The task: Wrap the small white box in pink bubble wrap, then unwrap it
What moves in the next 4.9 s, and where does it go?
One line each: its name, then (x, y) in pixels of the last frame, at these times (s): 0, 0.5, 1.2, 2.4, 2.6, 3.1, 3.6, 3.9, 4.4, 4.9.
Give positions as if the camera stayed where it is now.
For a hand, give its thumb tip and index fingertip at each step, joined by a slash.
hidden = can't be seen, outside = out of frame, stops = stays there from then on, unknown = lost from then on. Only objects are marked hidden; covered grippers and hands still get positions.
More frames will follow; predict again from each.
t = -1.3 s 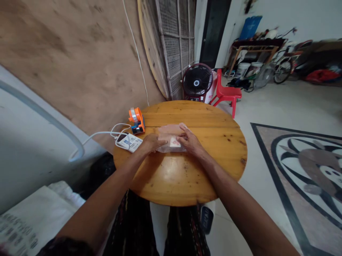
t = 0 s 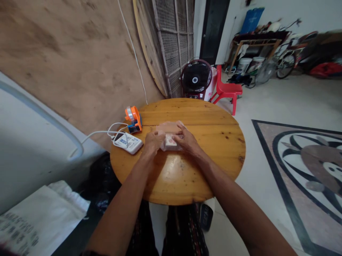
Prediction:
pink bubble wrap: (169, 133) (169, 133) (169, 132) (172, 131) (172, 132) (174, 137) stops
right hand: (174, 137)/(177, 124) (174, 137)/(177, 123) (173, 137)/(177, 124) (177, 135)/(176, 128) (178, 137)/(178, 132) (184, 145)/(186, 148) (185, 144)/(189, 147) (182, 142)/(189, 144) (181, 141)/(189, 135) (182, 143)/(187, 147)

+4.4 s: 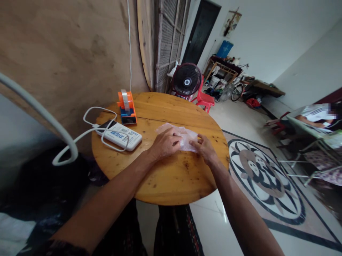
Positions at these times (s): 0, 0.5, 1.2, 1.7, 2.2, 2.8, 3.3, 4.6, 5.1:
pink bubble wrap: (183, 137) (183, 136) (180, 134) (179, 132) (177, 132) (176, 130) (175, 131) (176, 131) (173, 129)
left hand: (178, 141)/(181, 143) (178, 142)/(182, 142) (180, 142)/(182, 141) (178, 142)/(184, 132) (176, 143)/(183, 125) (176, 141)/(180, 131) (168, 138)/(170, 139) (175, 135)/(176, 130) (177, 137)/(178, 133)
right hand: (190, 141)/(194, 136) (189, 143)/(192, 147) (182, 136)/(185, 139) (181, 138)/(180, 140) (182, 144)/(176, 140) (180, 143)/(176, 139) (180, 142)/(178, 143) (181, 144)/(177, 141) (184, 134)/(182, 127)

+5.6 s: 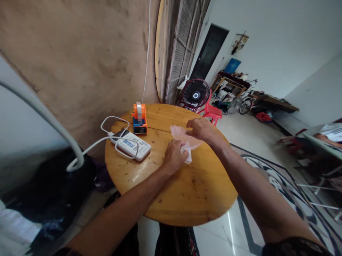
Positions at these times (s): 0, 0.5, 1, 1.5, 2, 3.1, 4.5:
pink bubble wrap: (185, 140) (188, 142) (190, 145) stops
left hand: (185, 151)/(186, 146) (184, 151)/(186, 147) (187, 152)/(187, 150) (187, 151)/(189, 150) (188, 150)/(190, 148) (188, 150)/(187, 153) (188, 151)/(188, 147)

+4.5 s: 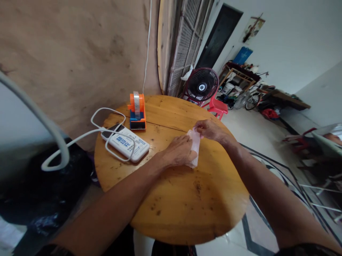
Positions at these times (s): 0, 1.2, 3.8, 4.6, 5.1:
pink bubble wrap: (194, 146) (194, 146) (192, 151) stops
right hand: (198, 131)/(194, 133) (192, 134)/(195, 130) (198, 149)/(203, 141) (197, 152)/(201, 143) (197, 151)/(200, 142)

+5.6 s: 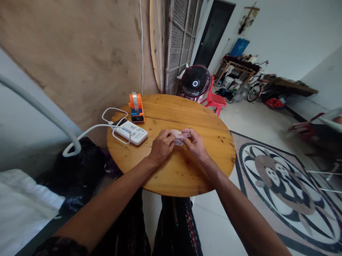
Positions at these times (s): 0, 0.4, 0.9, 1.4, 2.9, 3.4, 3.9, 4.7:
left hand: (174, 141)/(177, 138) (174, 140)/(174, 130) (172, 141)/(179, 136) (174, 141)/(180, 137) (180, 133)/(184, 130) (180, 132)/(181, 128) (177, 125)/(179, 127) (181, 129)/(183, 127)
right hand: (180, 138)/(181, 132) (180, 140)/(179, 134) (185, 147)/(181, 137) (182, 146)/(177, 137) (179, 137)/(179, 129) (182, 132)/(183, 126) (183, 131)/(183, 127) (185, 128)/(184, 127)

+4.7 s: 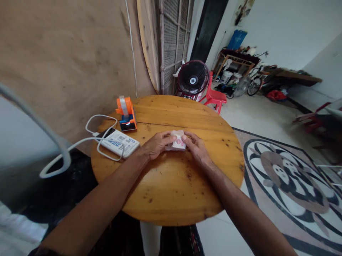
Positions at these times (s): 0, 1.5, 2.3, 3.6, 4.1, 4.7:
small white box: (178, 141) (182, 147) (183, 151) (177, 146) (177, 138) (179, 143)
pink bubble wrap: (177, 140) (181, 145) (182, 149) (177, 145) (176, 137) (178, 143)
left hand: (179, 138)/(181, 135) (182, 144)/(184, 141) (183, 149)/(188, 143) (181, 139)/(181, 143) (177, 133)/(179, 133) (177, 134)/(177, 140)
right hand: (183, 136)/(182, 133) (193, 134)/(190, 135) (191, 136)/(190, 137) (182, 142)/(177, 141) (189, 142)/(191, 126) (180, 148)/(186, 127)

